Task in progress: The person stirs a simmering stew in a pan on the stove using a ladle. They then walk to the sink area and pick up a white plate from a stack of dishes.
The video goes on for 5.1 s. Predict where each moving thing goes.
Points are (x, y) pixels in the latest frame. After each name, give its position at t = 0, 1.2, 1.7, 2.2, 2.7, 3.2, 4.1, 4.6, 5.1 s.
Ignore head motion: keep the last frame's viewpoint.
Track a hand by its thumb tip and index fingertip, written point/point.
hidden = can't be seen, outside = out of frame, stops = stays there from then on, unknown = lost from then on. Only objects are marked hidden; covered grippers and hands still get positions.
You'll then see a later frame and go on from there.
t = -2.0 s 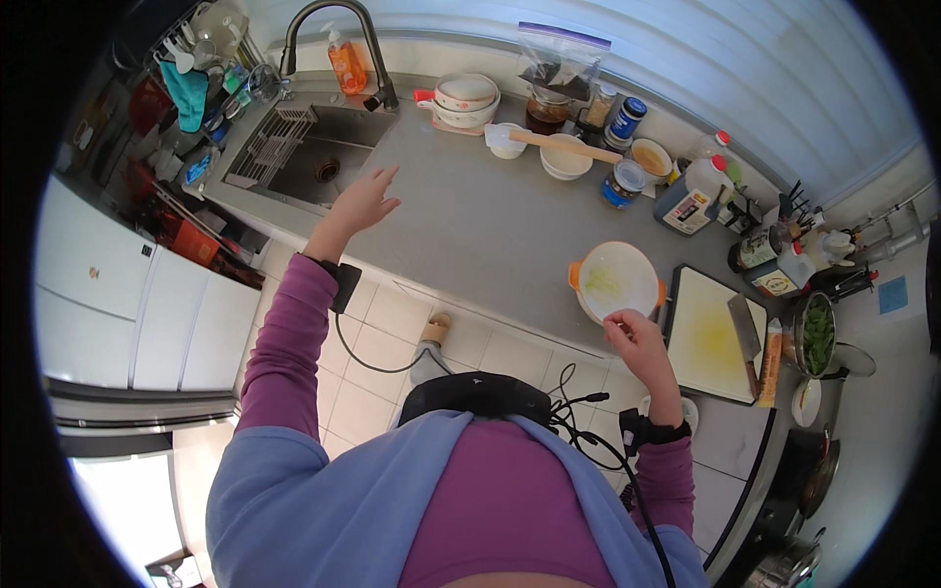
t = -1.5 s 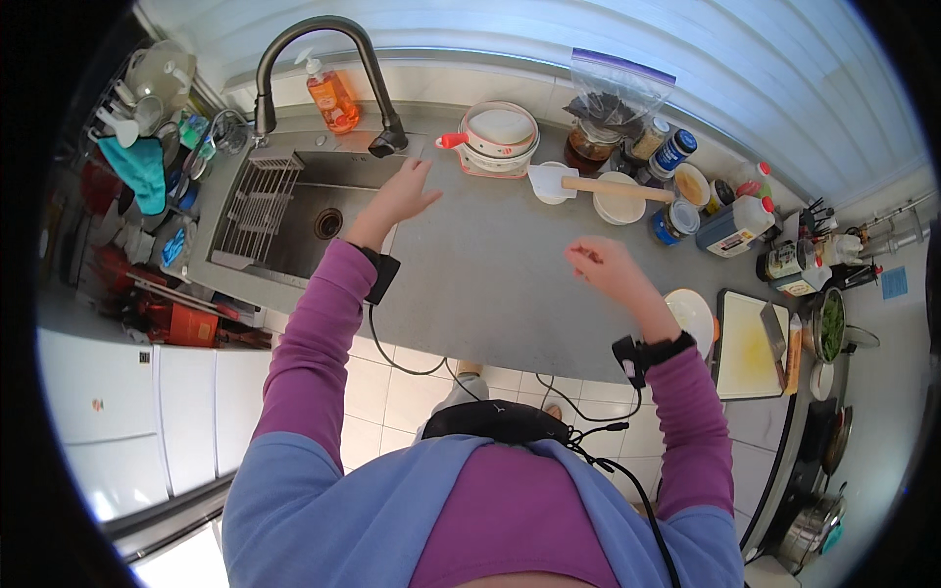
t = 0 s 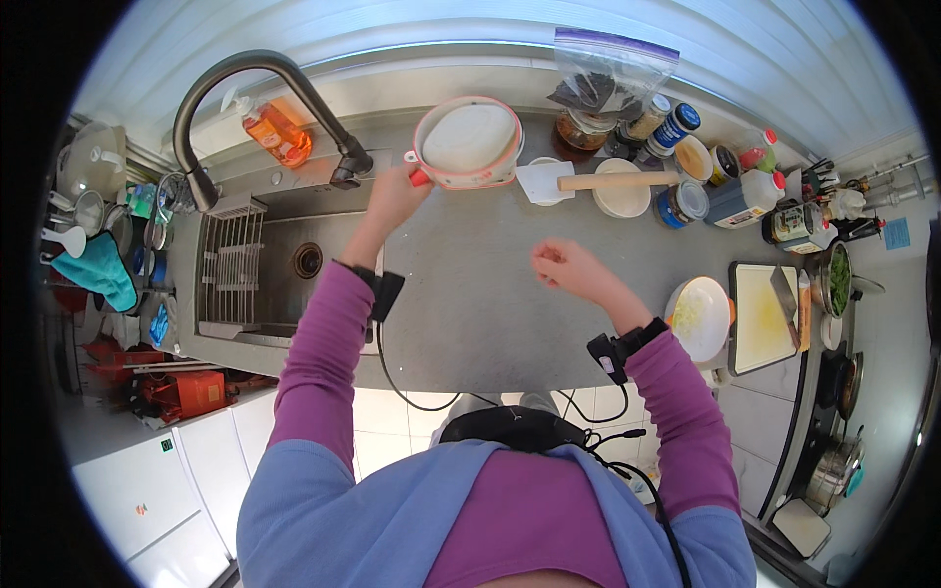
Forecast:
pink-rimmed bowl with red handle: (468, 141) (461, 265) (463, 268) (457, 265) (475, 258) (488, 267) stops
left hand: (433, 184)/(421, 179) (434, 303)/(426, 299) (436, 307)/(427, 305) (423, 306)/(413, 305) (396, 298)/(392, 291) (312, 298)/(304, 294) (326, 295)/(323, 282) (326, 284)/(322, 267) (340, 306)/(333, 284)
right hand: (535, 260)/(534, 264) (513, 282)/(512, 283) (496, 282)/(490, 283) (493, 280)/(486, 280) (507, 279)/(498, 276) (516, 284)/(510, 282) (513, 288)/(508, 286) (534, 196)/(538, 209) (527, 138)/(532, 144)

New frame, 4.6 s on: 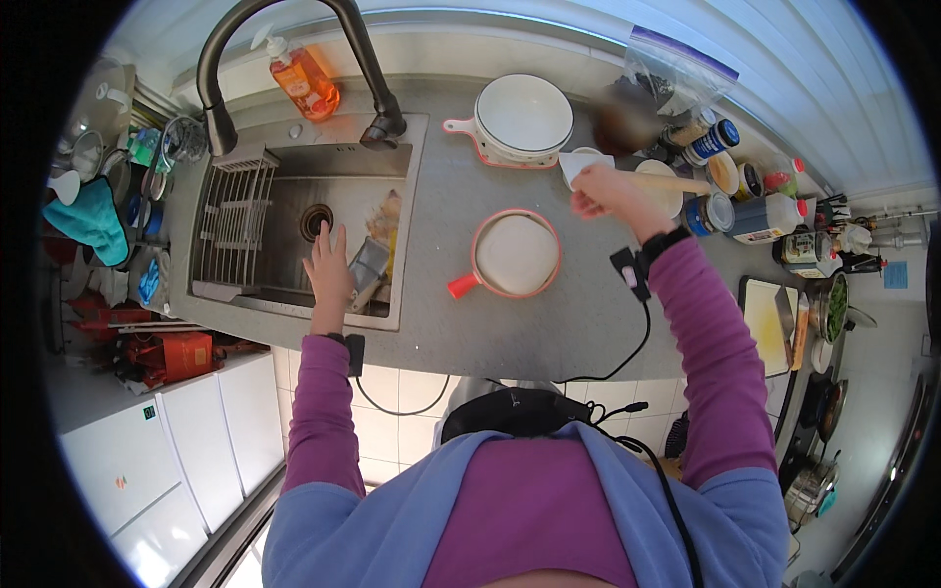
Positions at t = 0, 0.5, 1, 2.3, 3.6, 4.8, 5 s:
pink-rimmed bowl with red handle: (516, 253) (516, 253) (516, 253) (513, 251) (520, 118) (528, 113) (528, 113)
large white bowl with dark rim: (523, 115) (525, 117) (524, 116) (640, 244) (673, 326) (725, 400) (741, 433)
left hand: (339, 250)/(338, 231) (355, 274)/(350, 250) (359, 291)/(355, 283) (475, 289)/(471, 278) (489, 146)/(477, 144) (392, 227)/(385, 192) (586, 266)/(596, 227)
right hand: (573, 184)/(575, 197) (569, 125)/(572, 131) (571, 120)/(573, 124) (674, 261)/(668, 261) (691, 351)/(684, 348) (725, 413)/(716, 410) (738, 441)/(732, 438)

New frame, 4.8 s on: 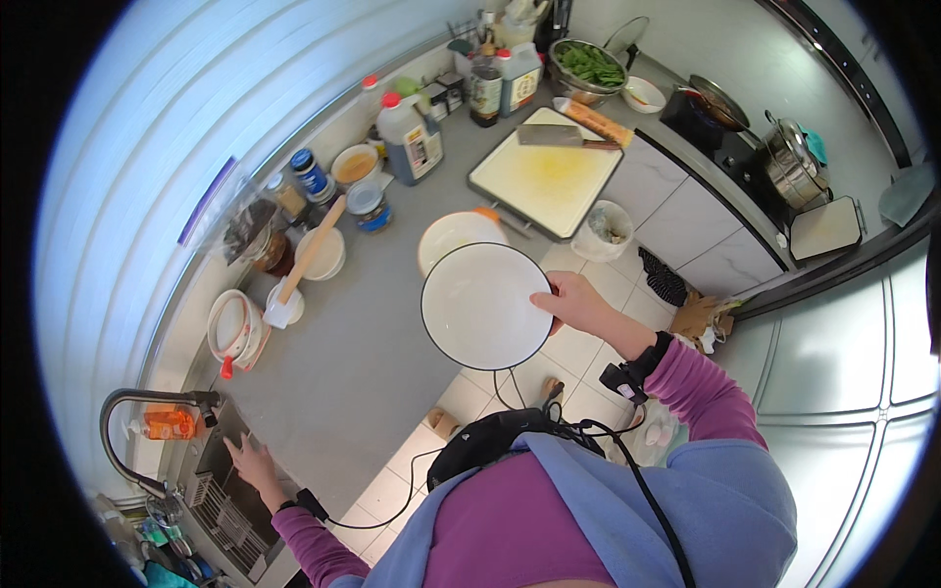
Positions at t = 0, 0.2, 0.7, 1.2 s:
large white bowl with dark rim: (487, 306) (563, 287) (676, 247) (673, 183)
left hand: (262, 450)/(239, 438) (322, 360)/(297, 337) (663, 206)/(654, 223) (666, 142)/(647, 151)
right hand: (536, 296)/(536, 299) (608, 279)/(607, 282) (699, 259)/(693, 264) (681, 206)/(677, 212)

